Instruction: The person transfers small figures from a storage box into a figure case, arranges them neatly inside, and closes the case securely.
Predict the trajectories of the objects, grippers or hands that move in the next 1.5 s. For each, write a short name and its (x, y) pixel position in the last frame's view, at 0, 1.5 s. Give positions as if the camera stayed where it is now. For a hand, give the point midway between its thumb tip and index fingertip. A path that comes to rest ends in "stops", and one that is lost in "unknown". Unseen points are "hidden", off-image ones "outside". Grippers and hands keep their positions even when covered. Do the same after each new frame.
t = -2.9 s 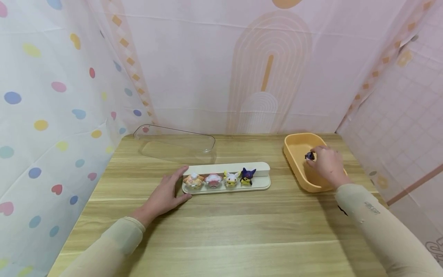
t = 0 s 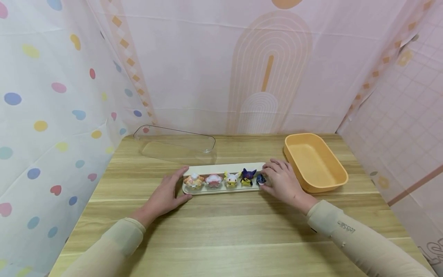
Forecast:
left hand: (180, 181) (117, 133)
right hand: (250, 180) (205, 142)

